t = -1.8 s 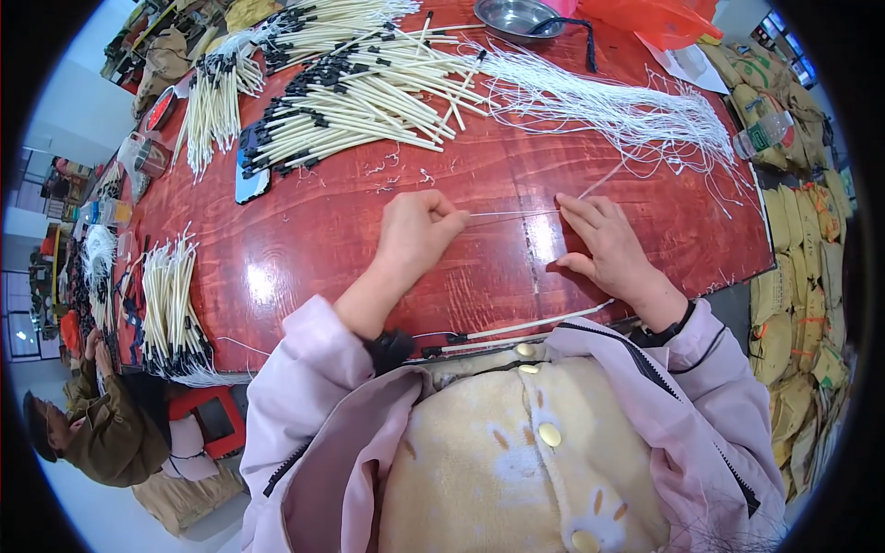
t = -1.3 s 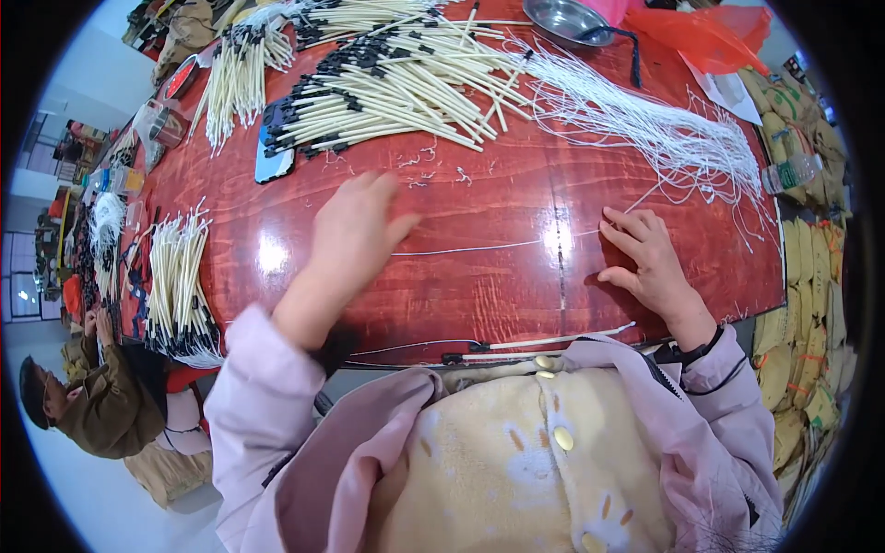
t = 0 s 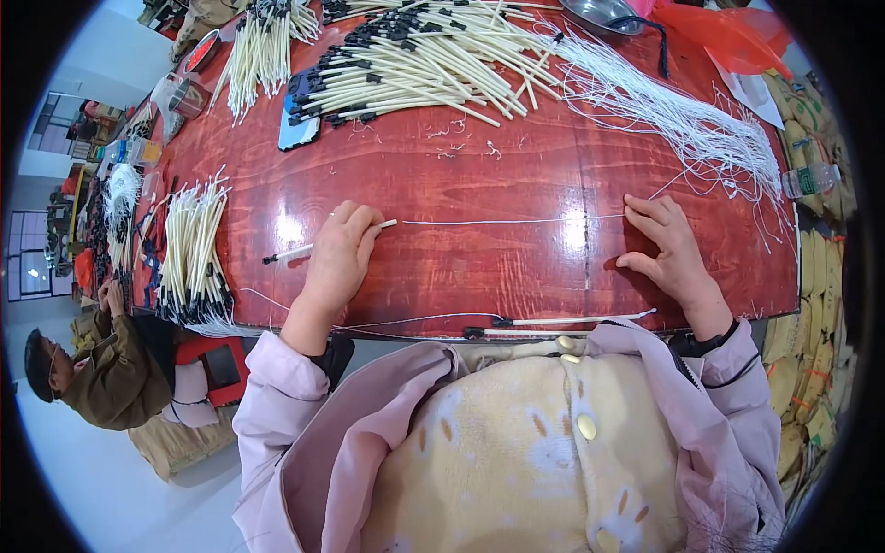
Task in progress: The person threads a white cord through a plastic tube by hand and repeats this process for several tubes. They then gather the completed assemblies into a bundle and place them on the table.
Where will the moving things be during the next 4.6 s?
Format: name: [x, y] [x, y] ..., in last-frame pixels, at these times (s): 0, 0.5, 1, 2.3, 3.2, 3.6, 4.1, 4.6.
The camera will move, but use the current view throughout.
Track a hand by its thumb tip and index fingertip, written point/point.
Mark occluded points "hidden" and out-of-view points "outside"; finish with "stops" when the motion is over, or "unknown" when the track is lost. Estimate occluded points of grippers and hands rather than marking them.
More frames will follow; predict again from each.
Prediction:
white cord: [553, 220] [552, 219] [552, 225] [559, 260] [554, 220] [619, 194] [622, 173] [615, 178]
cream plastic tube with black tip: [329, 242] [331, 240] [336, 235] [377, 239] [345, 244] [485, 208] [489, 209] [497, 215]
left hand: [374, 228]/[375, 223] [380, 227]/[382, 221] [386, 225]/[386, 220] [454, 252]/[453, 240] [401, 237]/[396, 227] [544, 218]/[544, 203] [417, 221]/[405, 190] [430, 217]/[432, 208]
right hand: [623, 267]/[631, 210] [625, 269]/[631, 209] [624, 273]/[630, 209] [615, 268]/[630, 214] [617, 265]/[629, 212] [587, 268]/[589, 212] [569, 249]/[565, 189] [584, 248]/[590, 211]

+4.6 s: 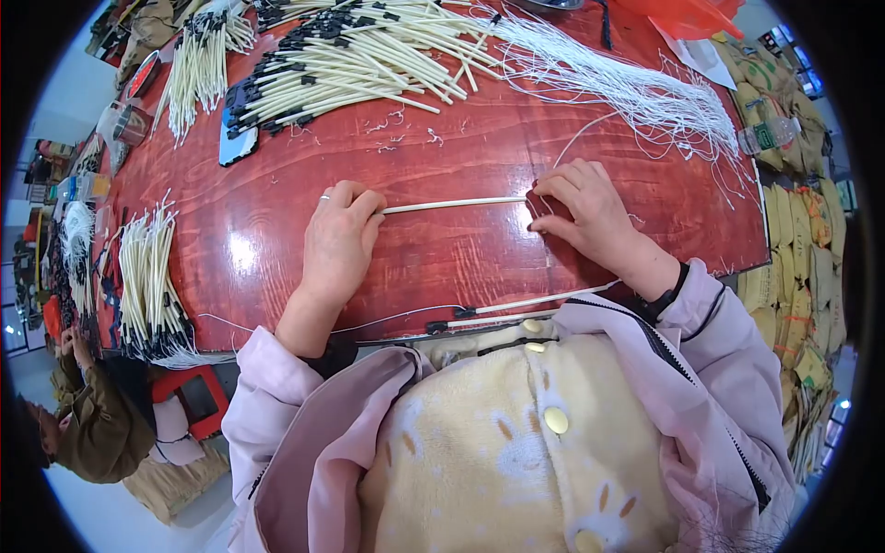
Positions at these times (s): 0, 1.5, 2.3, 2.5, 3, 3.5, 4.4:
white cord: [564, 152] [543, 156] [557, 161] [553, 161] [554, 154] stops
cream plastic tube with black tip: [445, 205] [442, 225] [447, 220] [448, 217] [448, 218] [438, 223] [444, 219]
left hand: [377, 216]/[378, 206] [378, 230]/[375, 217] [379, 230]/[377, 220] [380, 228]/[378, 219] [383, 232]/[379, 210] [485, 221]/[489, 200] [494, 215]/[492, 205]
right hand: [540, 227]/[542, 189] [541, 275]/[535, 204] [549, 295]/[545, 218] [540, 300]/[541, 214] [541, 286]/[544, 197] [544, 244]/[552, 185] [544, 219]/[548, 210]

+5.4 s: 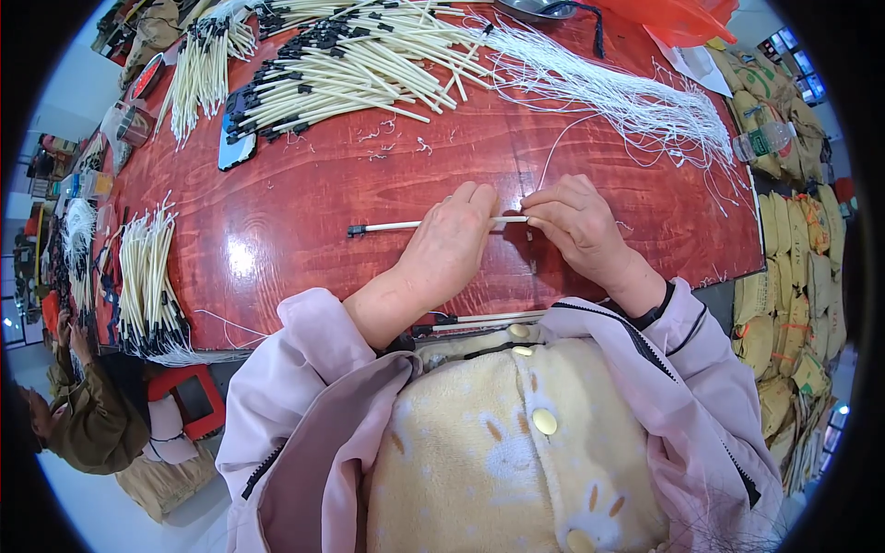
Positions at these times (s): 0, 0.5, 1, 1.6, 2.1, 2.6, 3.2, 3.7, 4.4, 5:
white cord: [548, 159] [550, 156] [558, 154] [563, 159] [341, 289] [299, 331] [358, 321] stops
cream plastic tube with black tip: [437, 223] [437, 222] [448, 220] [456, 233] [498, 257] [519, 281] [512, 291] stops
white cord: hidden hidden hidden hidden hidden hidden [585, 161] [545, 191] [503, 208] [492, 206]
left hand: [487, 223]/[488, 210] [486, 222]/[488, 210] [508, 226]/[508, 215] [379, 257]/[369, 239] [179, 312]/[174, 315] [426, 303]/[433, 278] [490, 191]/[484, 151] [442, 187]/[430, 188] [412, 120]/[415, 113] [300, 234]/[305, 224]
right hand: [536, 222]/[535, 217] [534, 221]/[534, 216] [528, 233]/[527, 221] [532, 233]/[535, 227] [578, 252]/[577, 235] [562, 196]/[568, 142] [555, 216]/[563, 171] [557, 237]/[558, 190] [565, 244]/[567, 196] [564, 241]/[566, 193]

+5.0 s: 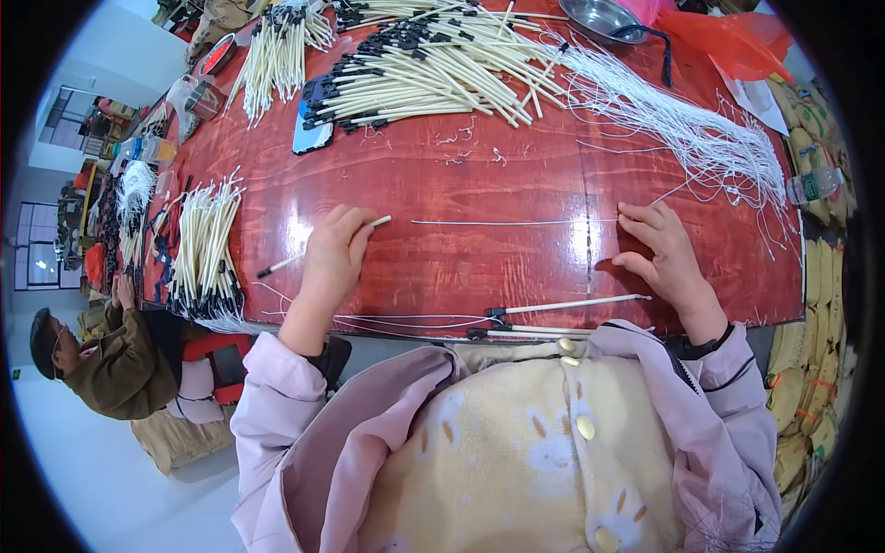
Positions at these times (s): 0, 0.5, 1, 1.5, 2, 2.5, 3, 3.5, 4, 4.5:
white cord: [556, 223] [556, 225] [556, 225] [554, 225] [558, 222] [585, 210] [430, 259] [429, 309] [476, 308] [476, 308]
cream plastic tube with black tip: [324, 246] [337, 241] [339, 240] [339, 239] [359, 232] [492, 216] [524, 252] [588, 303] stops
left hand: [369, 225]/[375, 217] [385, 225]/[388, 218] [387, 224]/[391, 217] [386, 224]/[391, 216] [409, 222]/[413, 216] [510, 241]/[502, 220] [363, 251]/[360, 246] [370, 284]/[369, 265] [573, 214]/[564, 189] [576, 190]/[572, 183]
right hand: [619, 266]/[626, 219] [619, 267]/[626, 221] [620, 268]/[625, 220] [619, 267]/[625, 220] [618, 267]/[625, 219] [588, 246]/[591, 190] [585, 248]/[585, 245] [623, 288]/[625, 261] [654, 235]/[659, 200] [655, 222]/[656, 182]

